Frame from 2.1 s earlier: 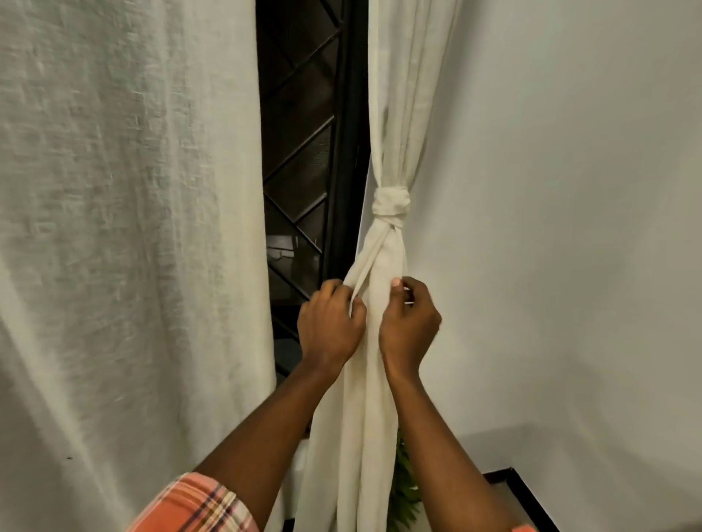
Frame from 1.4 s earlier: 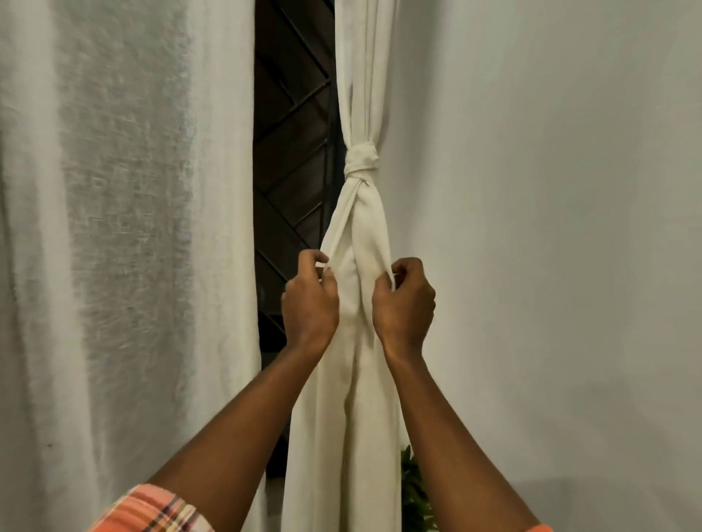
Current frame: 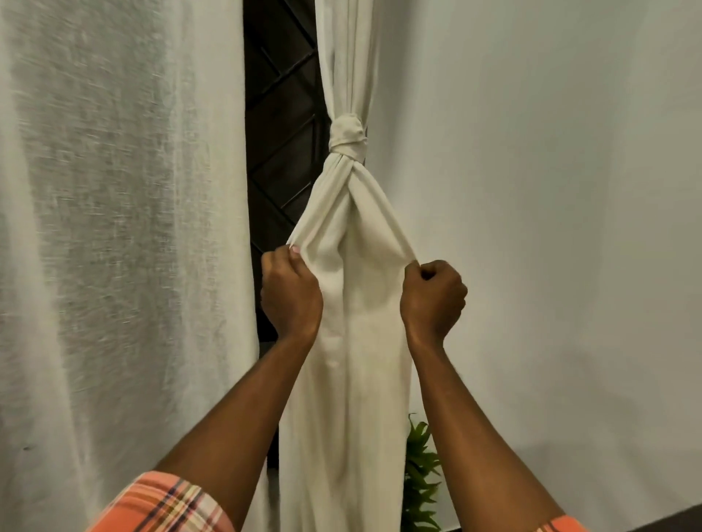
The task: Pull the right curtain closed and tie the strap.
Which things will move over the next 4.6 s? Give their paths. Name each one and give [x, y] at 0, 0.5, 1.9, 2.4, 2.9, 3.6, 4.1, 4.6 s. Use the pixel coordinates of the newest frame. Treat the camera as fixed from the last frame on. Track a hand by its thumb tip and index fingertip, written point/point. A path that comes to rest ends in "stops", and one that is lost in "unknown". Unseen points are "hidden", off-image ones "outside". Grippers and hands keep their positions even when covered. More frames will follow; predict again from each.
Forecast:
cream curtain with tie strap: [353, 236] [351, 242] [350, 247] [361, 254] [348, 253] [353, 252] [351, 269] [345, 246]
left hand: [291, 248]/[294, 252] [340, 316]/[338, 313] [327, 322]/[301, 291] [287, 310]/[280, 296] [379, 376]/[333, 337] [358, 338]/[357, 311] [362, 350]/[367, 337] [359, 367]/[355, 367]
right hand: [420, 266]/[416, 280] [347, 284]/[346, 280] [360, 293]/[369, 288] [416, 299]/[420, 293] [340, 315]/[356, 297] [330, 247]/[333, 225] [327, 233]/[332, 216] [322, 298]/[318, 296]

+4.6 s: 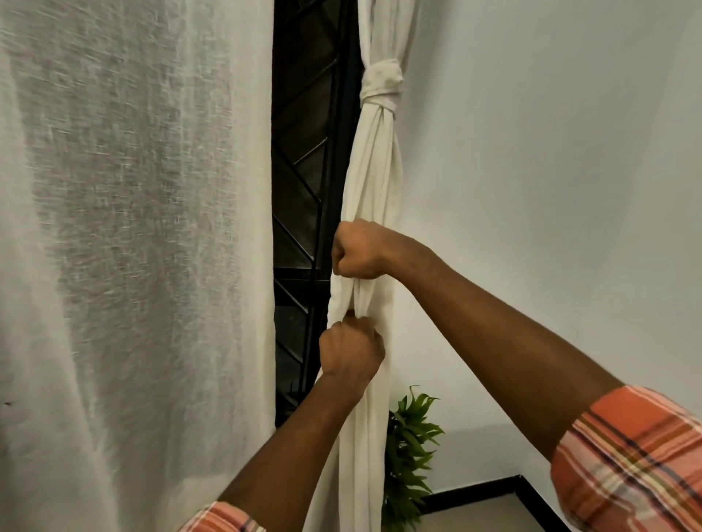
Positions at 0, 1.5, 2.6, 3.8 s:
cream curtain with tie strap: [369, 208] [361, 250] [348, 359] [343, 450]
left hand: [374, 337]/[369, 337] [358, 446]/[346, 446] outside outside
right hand: [341, 264]/[336, 261] [334, 422]/[316, 414] [322, 524]/[311, 512] outside

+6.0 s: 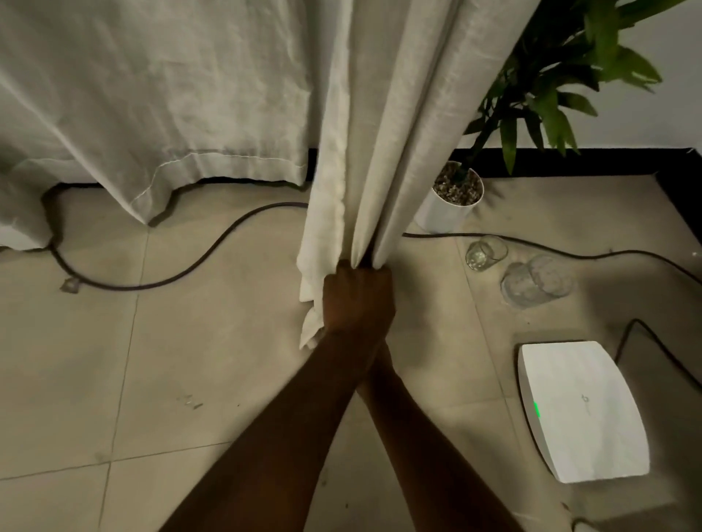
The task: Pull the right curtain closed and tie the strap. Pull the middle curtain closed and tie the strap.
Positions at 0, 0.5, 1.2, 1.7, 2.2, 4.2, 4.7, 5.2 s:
cream curtain with tie strap: [411, 99] [396, 94] hidden hidden hidden hidden hidden hidden
left hand: [381, 303]/[378, 301] [354, 363]/[348, 350] [209, 295]/[254, 259] outside unknown

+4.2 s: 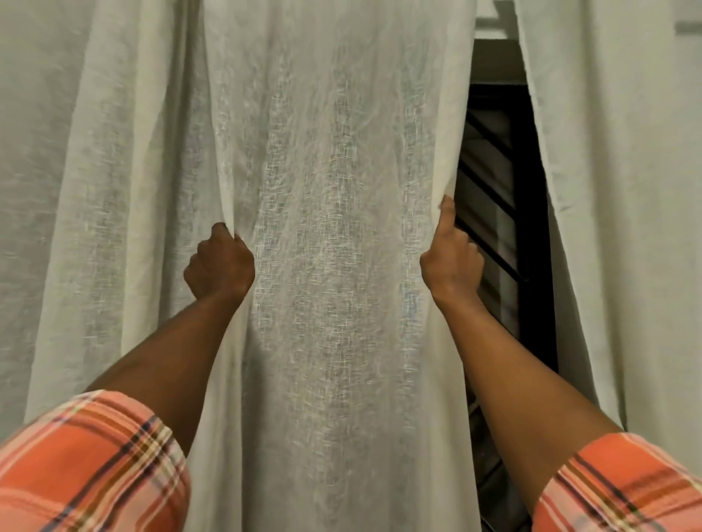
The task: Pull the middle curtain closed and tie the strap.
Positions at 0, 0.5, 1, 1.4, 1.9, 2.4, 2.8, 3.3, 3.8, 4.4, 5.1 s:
cream linen curtain panel: [335, 318] [464, 286] [498, 315] [431, 304] [211, 294] [292, 319] [290, 322] [269, 315] [280, 335] [309, 386] [325, 409]
left hand: [231, 233]/[221, 238] [465, 175]/[455, 167] [574, 208]/[572, 184] [332, 227]/[325, 241] [197, 207]/[193, 211] [244, 194]/[239, 158] [269, 173]/[256, 112] [306, 145]/[280, 120] [283, 258]/[266, 253] [277, 282]/[269, 288] [341, 423]/[335, 382]
right hand: [443, 248]/[459, 195] [545, 229]/[541, 217] [599, 232]/[591, 229] [513, 215]/[517, 205] [182, 150]/[200, 129] [345, 217]/[357, 178] [347, 132]/[355, 124] [340, 120]/[327, 167] [318, 230]/[331, 227] [359, 271]/[382, 265] [348, 358]/[349, 359]

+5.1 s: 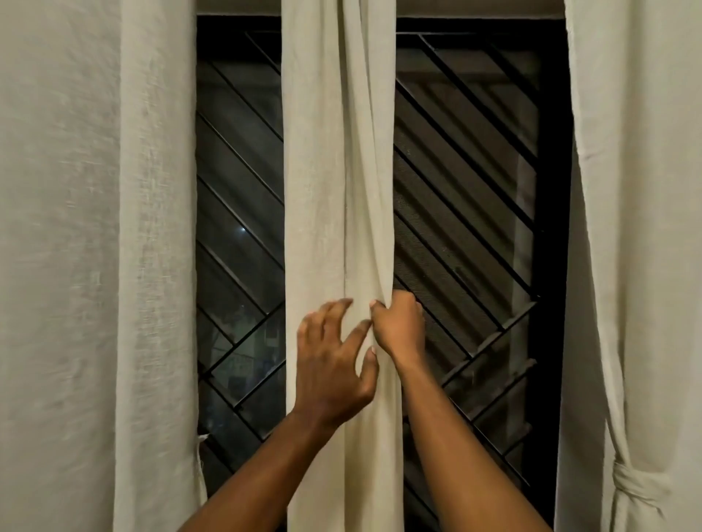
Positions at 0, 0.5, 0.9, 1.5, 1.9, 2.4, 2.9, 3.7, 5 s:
cream linen curtain panel: [356, 340] [351, 373] [354, 341] [367, 380] [343, 388] [335, 330] [345, 346] [334, 230] [346, 295]
left hand: [373, 349]/[367, 316] [271, 323]/[260, 328] [377, 359]/[363, 335] [337, 361]/[297, 337] [265, 381]/[252, 380] [368, 382]/[327, 333] [384, 256]/[334, 199] [361, 87]/[331, 36] [357, 251]/[349, 238]
right hand: [376, 298]/[377, 299] [407, 309]/[414, 315] [384, 300]/[379, 314] [394, 327]/[395, 327] [416, 332]/[424, 334] [344, 323]/[366, 297] [343, 179]/[352, 142] [285, 14]/outside [315, 218]/[321, 214]

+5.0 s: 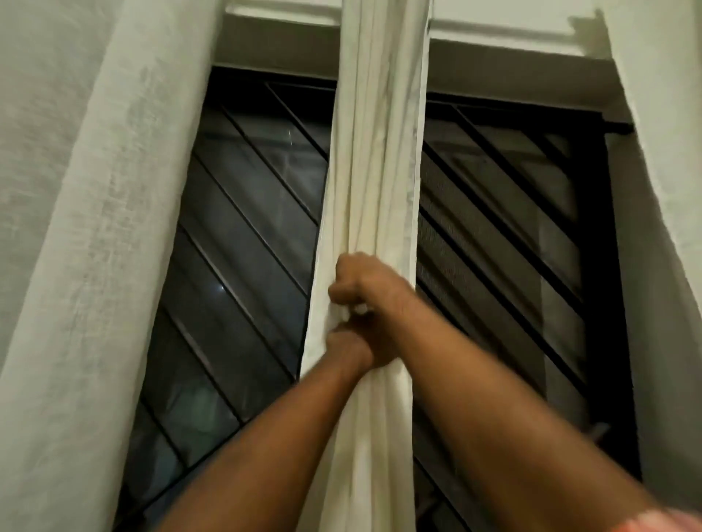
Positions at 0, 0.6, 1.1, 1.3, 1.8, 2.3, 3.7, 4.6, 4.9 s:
cream linen curtain panel: [367, 406] [364, 433] [379, 522] [365, 492] outside [350, 504] outside outside outside
left hand: [385, 341]/[371, 321] [413, 274]/[385, 256] unknown
right hand: [333, 292]/[339, 287] [350, 189]/[367, 174] [352, 409]/[357, 402] [350, 403]/[358, 398] [348, 263]/[355, 254] outside outside outside outside

